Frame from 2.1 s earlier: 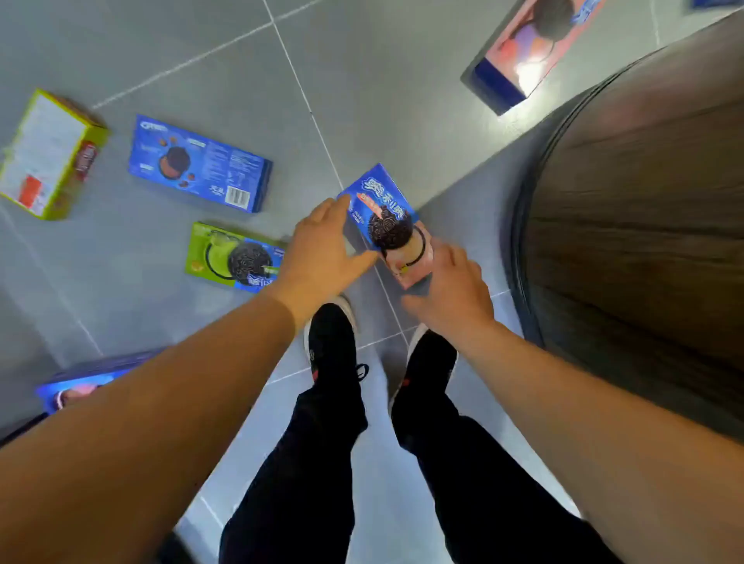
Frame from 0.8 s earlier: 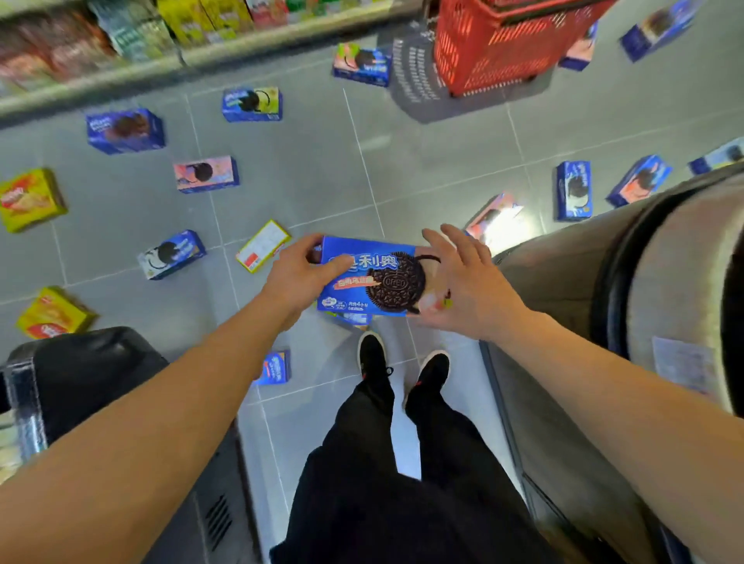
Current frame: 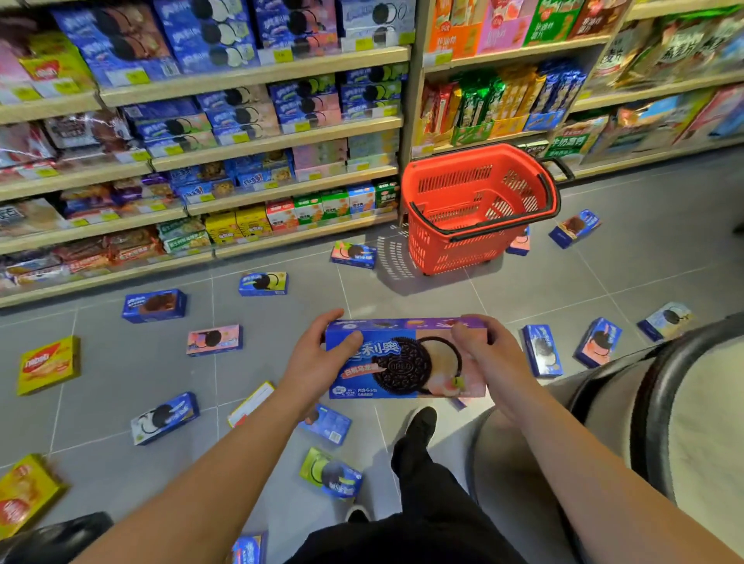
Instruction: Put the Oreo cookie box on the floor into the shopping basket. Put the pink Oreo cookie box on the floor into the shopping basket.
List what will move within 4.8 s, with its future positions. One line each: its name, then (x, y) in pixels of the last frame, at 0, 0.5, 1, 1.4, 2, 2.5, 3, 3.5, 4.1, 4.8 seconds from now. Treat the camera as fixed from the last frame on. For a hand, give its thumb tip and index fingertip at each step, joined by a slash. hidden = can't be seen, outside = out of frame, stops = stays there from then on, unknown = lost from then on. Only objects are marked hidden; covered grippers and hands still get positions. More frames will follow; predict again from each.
blue and peach Oreo box: (405, 359) (494, 215) (511, 134) (524, 106) (498, 173) (487, 220) stops
left hand: (359, 334)/(345, 310) (459, 186)/(445, 174) (486, 113)/(483, 102) (507, 90)/(504, 81) (487, 166)/(484, 161) (475, 214)/(484, 207) (478, 214)/(485, 204) (499, 184)/(502, 180) (494, 258)/(512, 253) (457, 342)/(480, 341)
right hand: (452, 327)/(458, 320) (537, 196)/(539, 194) (543, 132)/(551, 129) (542, 120)/(552, 116) (508, 184)/(517, 183) (498, 231)/(501, 232) (489, 228)/(501, 226) (513, 193)/(527, 195) (489, 288)/(512, 299) (453, 361)/(475, 378)

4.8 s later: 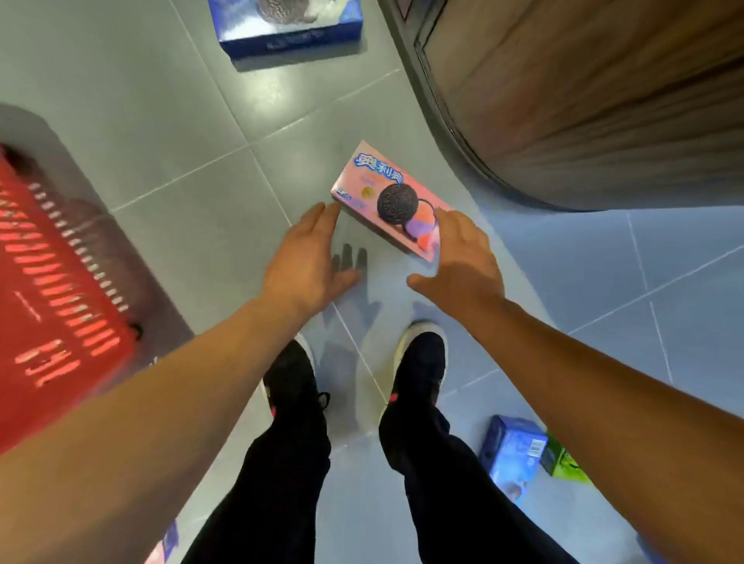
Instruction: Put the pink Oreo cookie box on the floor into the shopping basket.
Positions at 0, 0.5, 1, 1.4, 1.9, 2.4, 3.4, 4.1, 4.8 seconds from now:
pink Oreo box: (394, 202) (383, 209) (350, 353) hidden hidden hidden hidden outside outside
left hand: (354, 272)/(332, 201) (356, 230)/(361, 151) (279, 431)/(236, 248) unknown
right hand: (406, 279)/(439, 214) (395, 245)/(421, 191) (430, 436)/(431, 246) unknown

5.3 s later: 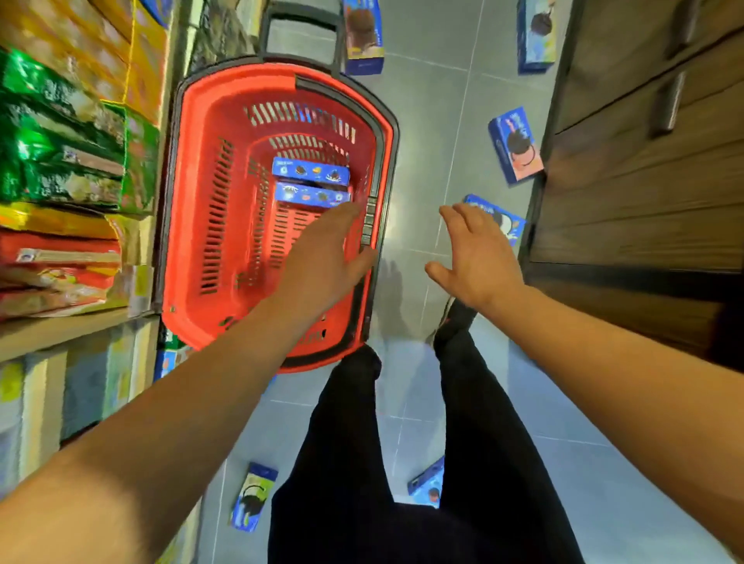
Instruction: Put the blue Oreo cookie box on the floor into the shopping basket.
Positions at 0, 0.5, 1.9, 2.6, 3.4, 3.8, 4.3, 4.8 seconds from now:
blue and white Oreo box: (498, 221) (498, 221) (486, 223) (518, 179) (728, 318) outside outside (212, 542)
left hand: (370, 252)/(355, 208) (524, 237)/(514, 192) (471, 225)/(480, 197) (510, 196)/(503, 141) (649, 428)/outside outside unknown
right hand: (429, 264)/(447, 209) (583, 256)/(608, 212) (490, 239)/(506, 210) (539, 210)/(559, 143) outside outside outside (314, 537)/(310, 496)

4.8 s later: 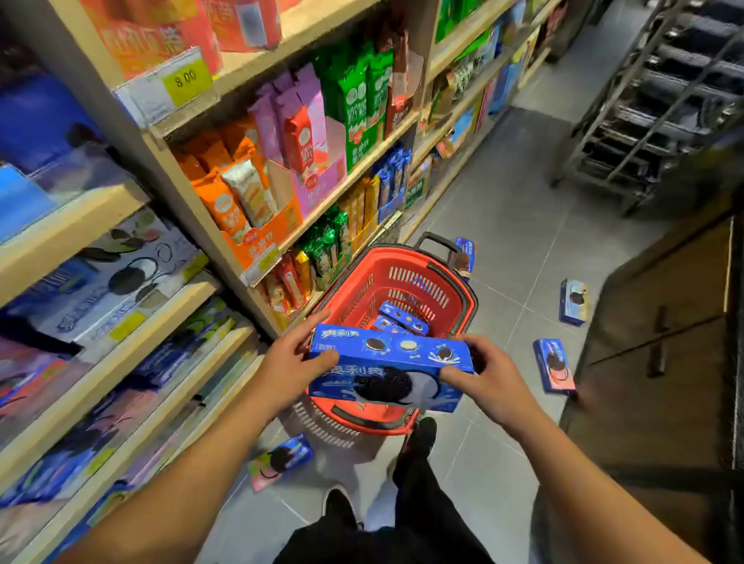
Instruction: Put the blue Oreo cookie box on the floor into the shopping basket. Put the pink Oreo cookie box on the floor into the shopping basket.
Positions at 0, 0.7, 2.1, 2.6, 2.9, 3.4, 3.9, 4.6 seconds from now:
blue and white Oreo box: (389, 367) (404, 312) (392, 340) stops
left hand: (336, 353)/(333, 314) (386, 304)/(371, 296) (380, 343)/(375, 327) (403, 329)/(395, 313) (476, 325)/(463, 301) (609, 348)/(593, 316) (614, 271)/(604, 254) (559, 299)/(552, 293)
right hand: (438, 372)/(448, 345) (427, 311)/(430, 297) (396, 351)/(410, 341) (431, 347)/(445, 336) (492, 358)/(515, 338) (652, 379)/(674, 361) (651, 319)/(669, 313) (581, 326)/(591, 327)

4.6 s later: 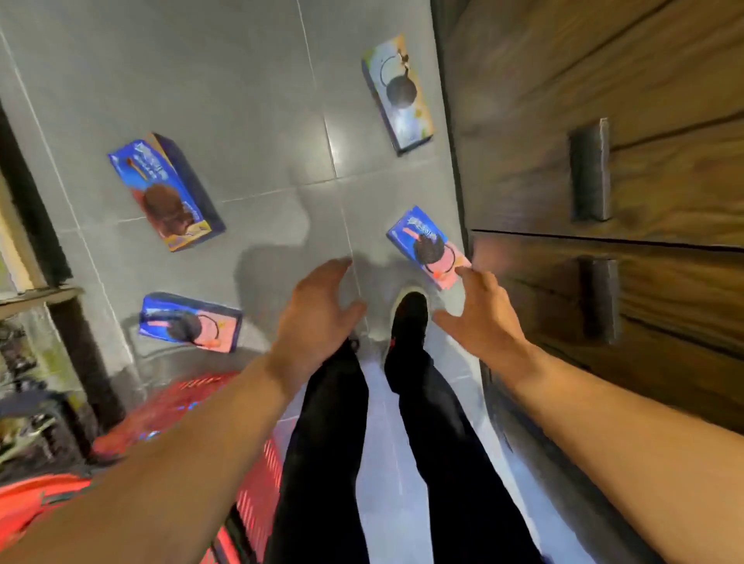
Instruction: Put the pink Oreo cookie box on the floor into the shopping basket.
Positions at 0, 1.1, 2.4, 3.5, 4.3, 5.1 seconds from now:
blue and pink strawberry Oreo box: (428, 248) (382, 273) hidden outside outside (209, 488)
left hand: (362, 301)/(345, 265) (363, 314)/(353, 246) unknown
right hand: (435, 312)/(453, 275) (398, 307)/(388, 240) unknown

